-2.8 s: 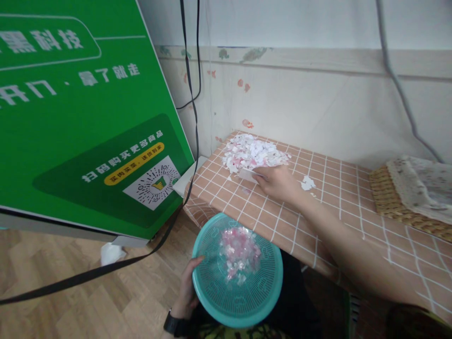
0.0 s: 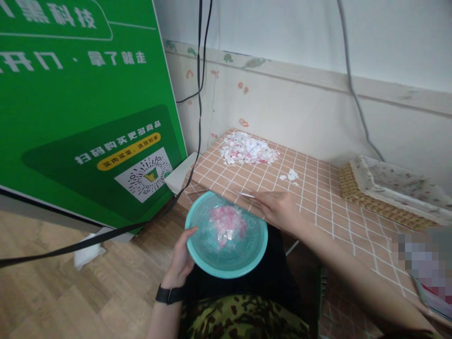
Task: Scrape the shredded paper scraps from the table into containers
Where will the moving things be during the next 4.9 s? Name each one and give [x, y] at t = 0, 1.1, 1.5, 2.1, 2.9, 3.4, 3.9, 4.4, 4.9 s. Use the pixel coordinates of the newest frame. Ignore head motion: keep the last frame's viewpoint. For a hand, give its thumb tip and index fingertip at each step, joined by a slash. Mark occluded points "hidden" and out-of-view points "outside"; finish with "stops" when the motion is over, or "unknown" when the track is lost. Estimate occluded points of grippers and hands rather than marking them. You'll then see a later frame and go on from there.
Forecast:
white scraper card: [250, 196] [242, 165] [237, 165] [236, 159] [235, 159] [234, 161] [235, 162] [250, 170] [252, 173]
left hand: [198, 228]/[202, 227] [193, 229]/[196, 229] [191, 229]/[194, 230] [192, 229]/[195, 230] [192, 230]/[194, 230] [192, 230]/[195, 230] [193, 229]/[196, 230] [194, 230]/[196, 230] [198, 231]/[200, 231]
right hand: [255, 202]/[247, 193] [250, 167]/[247, 164] [243, 164]/[241, 164] [242, 157]/[240, 157] [241, 158]/[239, 157] [238, 159]/[236, 160] [239, 159]/[236, 160] [253, 166]/[249, 168] [258, 170]/[253, 169]

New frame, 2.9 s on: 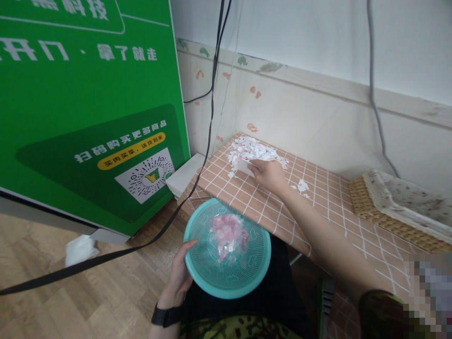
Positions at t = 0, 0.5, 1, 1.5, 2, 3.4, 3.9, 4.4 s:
teal plastic colander: [227, 248] [228, 248] [228, 248] [229, 249] [232, 252] [238, 256] stops
white scraper card: [246, 167] [245, 168] [247, 170] [263, 181] [266, 184] [265, 190] stops
left hand: [198, 242]/[200, 242] [198, 242]/[200, 242] [199, 241]/[201, 241] [199, 241]/[202, 242] [203, 243]/[206, 243] [209, 244]/[212, 244] stops
right hand: [252, 166]/[249, 165] [249, 167]/[247, 168] [252, 168]/[247, 167] [267, 176]/[262, 178] [273, 181]/[266, 179] [272, 188]/[266, 188] stops

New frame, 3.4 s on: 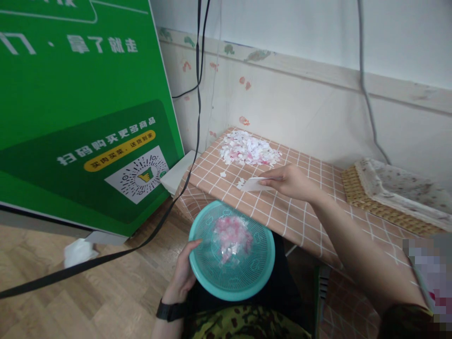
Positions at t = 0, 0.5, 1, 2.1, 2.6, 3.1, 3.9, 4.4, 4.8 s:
white scraper card: [256, 184] [255, 184] [255, 185] [254, 200] [251, 208] [250, 202] [244, 218] [219, 193] [214, 178]
right hand: [262, 182]/[257, 182] [262, 182]/[256, 181] [262, 182]/[255, 181] [263, 199]/[258, 197] [259, 212]/[250, 209] [259, 201]/[252, 197] [255, 229]/[246, 222] [225, 210]/[215, 194] [206, 185]/[205, 178]

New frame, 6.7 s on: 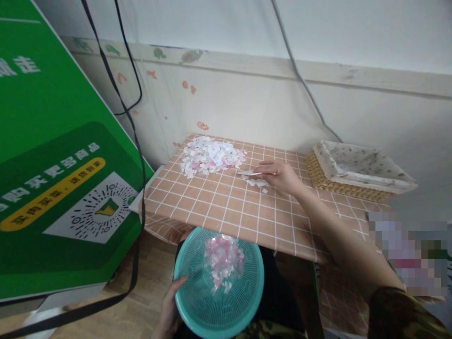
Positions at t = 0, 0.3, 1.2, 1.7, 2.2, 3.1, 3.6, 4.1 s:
teal plastic colander: [219, 283] [219, 282] [219, 282] [218, 281] [218, 281] [217, 280] [217, 281] [217, 273]
white scraper card: [253, 173] [262, 179] [270, 185] [286, 173] [285, 172] [285, 175] [278, 187] [249, 143]
left hand: [188, 276]/[193, 272] [187, 276]/[193, 273] [189, 277]/[195, 272] [188, 277]/[193, 272] [188, 277]/[193, 271] [188, 277]/[193, 272] [184, 277]/[192, 273] [184, 266]/[190, 265]
right hand: [260, 175]/[252, 174] [272, 182]/[265, 181] [271, 176]/[268, 171] [288, 163]/[287, 159] [288, 161]/[288, 157] [293, 173]/[289, 166] [282, 192]/[282, 191] [255, 143]/[256, 148]

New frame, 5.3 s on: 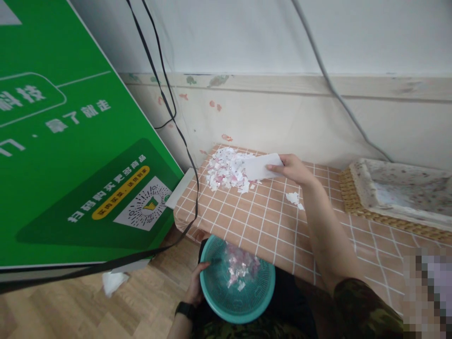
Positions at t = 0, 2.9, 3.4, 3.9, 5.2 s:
teal plastic colander: [237, 279] hidden [238, 278] [237, 278] [243, 287]
white scraper card: [263, 167] [264, 170] [263, 175] [265, 179] [256, 241]
right hand: [268, 168]/[265, 166] [270, 172]/[267, 170] [270, 175]/[268, 175] [273, 180]/[267, 178] [273, 251]/[256, 240]

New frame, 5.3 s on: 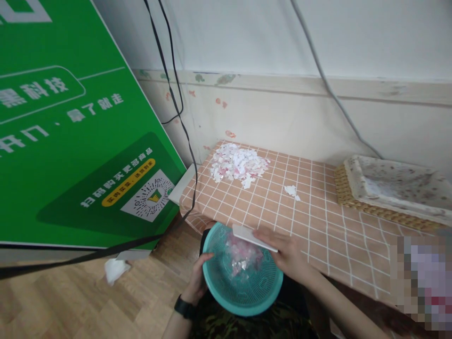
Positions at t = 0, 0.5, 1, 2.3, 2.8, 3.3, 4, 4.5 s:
teal plastic colander: [243, 268] [241, 272] [236, 272] [236, 276] [236, 278] [237, 279] stops
white scraper card: [253, 237] [275, 195] [266, 180] [243, 200] [260, 192] [258, 194] [270, 190] [253, 203]
left hand: [213, 253]/[217, 254] [211, 254]/[214, 255] [207, 255]/[210, 257] [207, 261]/[212, 260] [207, 261]/[211, 262] [208, 262]/[212, 263] stops
right hand: [268, 246]/[253, 237] [280, 202]/[278, 204] [271, 186]/[267, 184] [258, 208]/[244, 198] [266, 199]/[261, 196] [267, 196]/[260, 195] [275, 194]/[271, 193] [266, 210]/[253, 202]

